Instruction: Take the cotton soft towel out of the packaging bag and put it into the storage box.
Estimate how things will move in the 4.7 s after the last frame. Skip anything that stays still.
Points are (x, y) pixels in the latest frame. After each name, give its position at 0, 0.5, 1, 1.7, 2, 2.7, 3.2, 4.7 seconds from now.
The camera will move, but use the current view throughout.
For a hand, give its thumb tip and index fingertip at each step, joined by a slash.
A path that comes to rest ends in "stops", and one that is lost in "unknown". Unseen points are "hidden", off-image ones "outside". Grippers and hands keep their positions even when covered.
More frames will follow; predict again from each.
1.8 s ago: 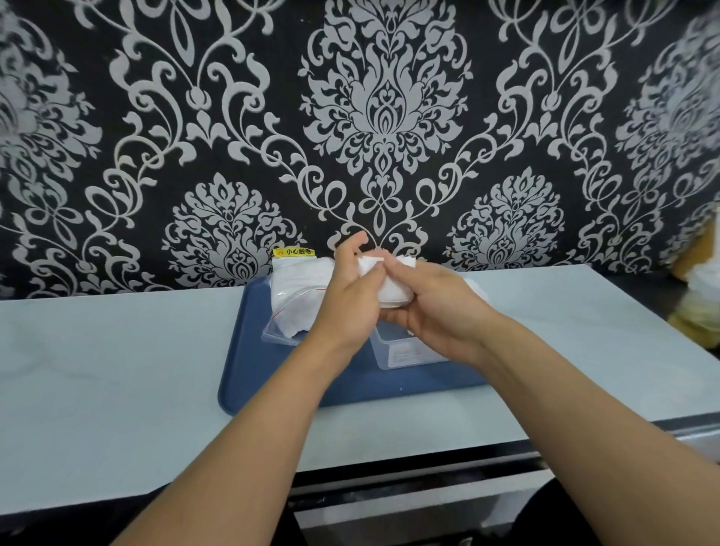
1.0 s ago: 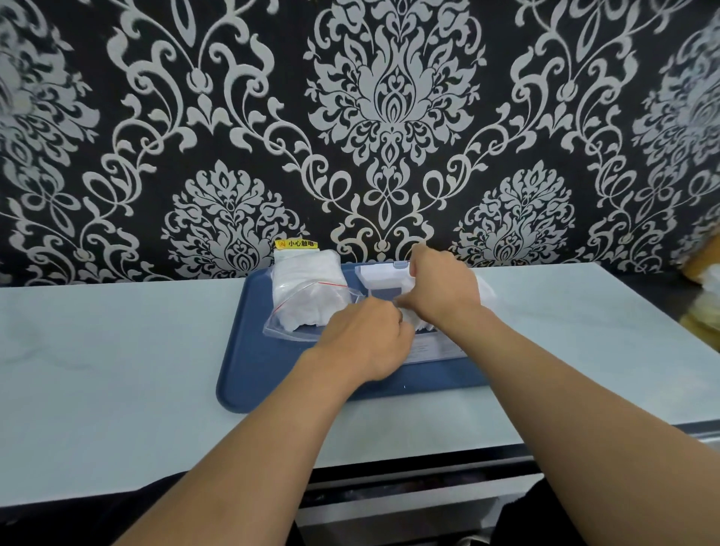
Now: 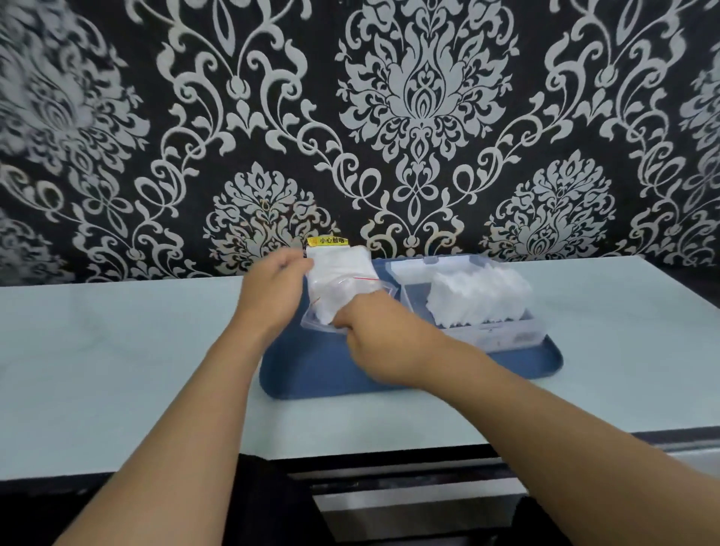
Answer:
clear zip bag of cotton towels: (343, 288) (339, 282) (338, 281) (336, 278) (344, 293) (328, 294) (328, 294) (340, 284)
stack of white cotton towels: hidden hidden hidden (346, 293) (397, 254) (475, 248) (429, 296) hidden
left hand: (308, 264)/(316, 256) (318, 297)/(324, 267) (310, 277)/(327, 257) (306, 281)/(323, 251) (317, 292)/(321, 254) (412, 249)/(408, 227) (427, 308)/(428, 288) (313, 313)/(310, 291)
right hand: (350, 331)/(343, 344) (352, 302)/(340, 273) (346, 295)/(333, 266) (334, 311)/(336, 293) (392, 255)/(381, 249) (469, 239)/(481, 260) (426, 292)/(433, 284) (339, 329)/(320, 350)

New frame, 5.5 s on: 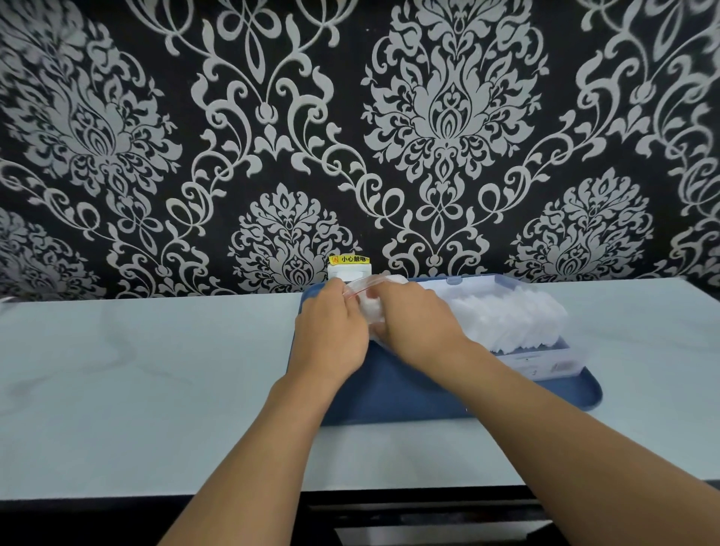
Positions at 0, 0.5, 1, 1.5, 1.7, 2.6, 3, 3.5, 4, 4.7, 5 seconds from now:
clear zip bag of cotton towels: (369, 302) (359, 306) (379, 329) (317, 332) stops
stack of white cotton towels: hidden (385, 312) (443, 276) (443, 270) (438, 274) (444, 263) (427, 274) (430, 266) (430, 266) (434, 269) (423, 276)
left hand: (343, 289)/(348, 302) (325, 290)/(334, 289) (365, 285)/(364, 254) (409, 273)/(427, 269) (402, 276)/(424, 270) (371, 277)/(384, 271) (397, 274)/(412, 266) (392, 271)/(405, 260) (402, 261)/(422, 256) (401, 272)/(423, 265) (399, 268)/(422, 263)
right hand: (372, 314)/(366, 286) (362, 327)/(382, 317) (435, 277)/(420, 271) (440, 269)/(422, 261) (434, 275)/(414, 264) (458, 256)/(438, 250) (436, 269)/(420, 257) (442, 262)/(426, 251) (440, 264)/(424, 250) (444, 264)/(421, 254) (424, 272)/(420, 271)

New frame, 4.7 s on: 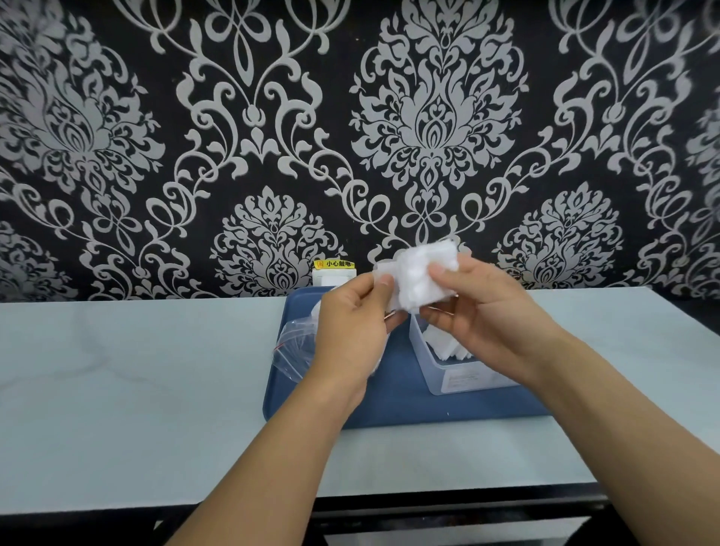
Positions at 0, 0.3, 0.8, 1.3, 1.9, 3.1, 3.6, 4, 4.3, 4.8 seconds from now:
clear zip bag of cotton towels: (304, 338) (304, 338) (304, 338) (304, 338) (304, 338) (304, 338) (359, 325) (366, 332) (360, 327) (370, 326)
stack of white cotton towels: (419, 276) (408, 283) (418, 283) (469, 267) (441, 332) hidden hidden hidden hidden hidden
stack of white cotton towels: hidden hidden hidden hidden hidden hidden hidden hidden (390, 334) (418, 298)
left hand: (386, 278)/(408, 272) (384, 274)/(407, 270) (431, 278)/(451, 272) (421, 277)/(408, 269) (443, 353)/(423, 311) (362, 285)/(366, 245) (334, 313)/(342, 290) (355, 335)/(354, 289) (345, 320)/(343, 290) (358, 327)/(344, 282)
right hand: (428, 271)/(406, 260) (408, 279)/(405, 277) (403, 254)/(417, 255) (472, 257)/(469, 275) (447, 321)/(462, 319) (423, 286)/(408, 297) (391, 328)/(376, 304) (403, 335)/(389, 327) (377, 355)/(391, 340) (418, 303)/(400, 285)

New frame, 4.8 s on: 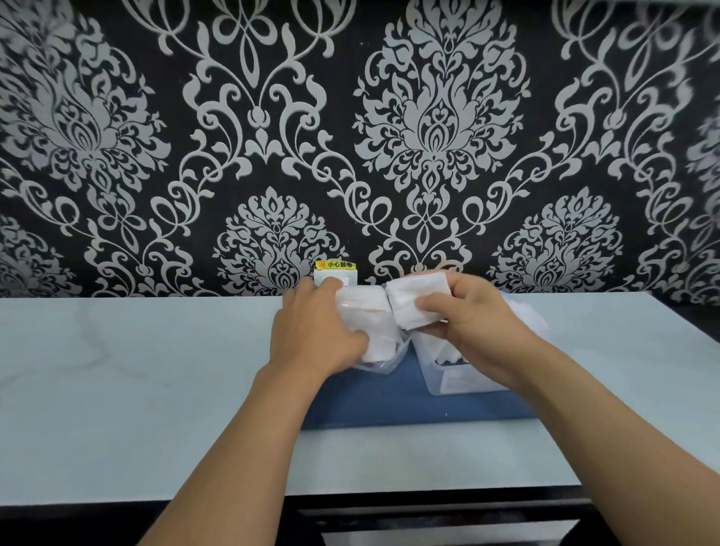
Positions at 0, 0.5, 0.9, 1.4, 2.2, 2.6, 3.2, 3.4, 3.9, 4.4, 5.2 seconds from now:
clear zip bag of cotton towels: (370, 326) (338, 325) (338, 325) (338, 325) (338, 325) (338, 325) (338, 325) (338, 325) (354, 324) (361, 321) (357, 315)
stack of white cotton towels: (419, 299) (426, 296) (448, 283) (437, 327) (438, 329) (437, 320) (437, 320) (437, 320) hidden hidden hidden
left hand: (359, 328)/(345, 283) (407, 252)/(412, 245) (446, 337)/(412, 301) (436, 346)/(409, 309) (439, 336)/(417, 326) (438, 333)/(427, 324) (430, 324)/(417, 331) (430, 326)/(421, 311) (360, 345)/(347, 297) (338, 290)/(335, 316) (332, 281)/(350, 283)
right hand: (418, 304)/(401, 287) (404, 282)/(385, 279) (438, 272)/(428, 286) (428, 318)/(442, 325) (438, 328)/(443, 330) (451, 353)/(446, 367) (442, 348)/(435, 362) (451, 328)/(434, 340) (384, 338)/(366, 337) (379, 331)/(370, 321) (362, 315)/(352, 292)

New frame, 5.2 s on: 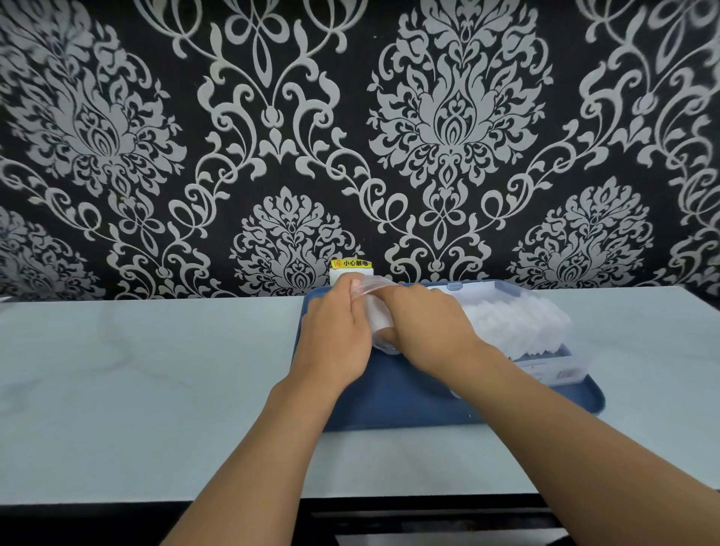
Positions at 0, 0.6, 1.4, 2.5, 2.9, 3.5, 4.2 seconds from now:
clear zip bag of cotton towels: (376, 314) (370, 312) (399, 353) (379, 324) stops
stack of white cotton towels: hidden (381, 319) (468, 289) (479, 272) (456, 301) (460, 323) (462, 328)
left hand: (350, 280)/(368, 282) (342, 287)/(358, 294) (378, 331)/(371, 289) (472, 341)/(452, 325) (458, 337)/(451, 335) (459, 340)/(448, 341) (460, 337)/(450, 329)
right hand: (380, 315)/(370, 291) (368, 331)/(383, 319) (464, 289)/(450, 283) (478, 269)/(453, 270) (454, 297)/(442, 307) (456, 319)/(460, 319) (451, 318)/(463, 323)

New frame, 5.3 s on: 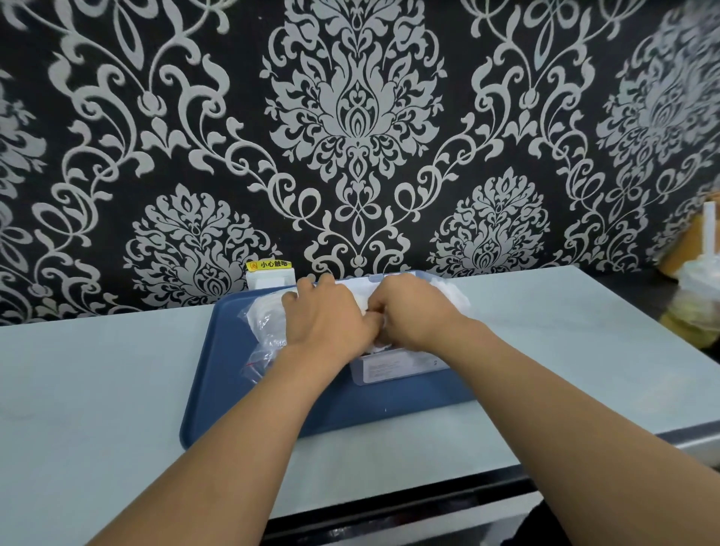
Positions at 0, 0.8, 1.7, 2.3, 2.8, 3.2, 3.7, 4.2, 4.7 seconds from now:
clear zip bag of cotton towels: (268, 326) (268, 326) (268, 326) (286, 348) (279, 347) (277, 345) (264, 331) (243, 339) (243, 339)
stack of white cotton towels: (364, 302) (364, 314) (347, 311) hidden hidden hidden hidden hidden hidden
stack of white cotton towels: hidden hidden hidden hidden hidden hidden (290, 342) (328, 269) (367, 279)
left hand: (376, 306)/(339, 308) (364, 339)/(337, 316) (273, 286)/(277, 277) (291, 323)/(281, 319) (272, 327)/(276, 320) (264, 325)/(264, 322) (261, 314)/(253, 308) (312, 226)/(325, 226) (374, 247)/(374, 258)
right hand: (388, 339)/(388, 335) (368, 343)/(366, 306) (305, 375)/(289, 392) (318, 346)/(296, 310) (305, 350)/(289, 317) (301, 352)/(293, 316) (293, 351)/(290, 332) (318, 281)/(296, 267) (378, 263)/(350, 266)

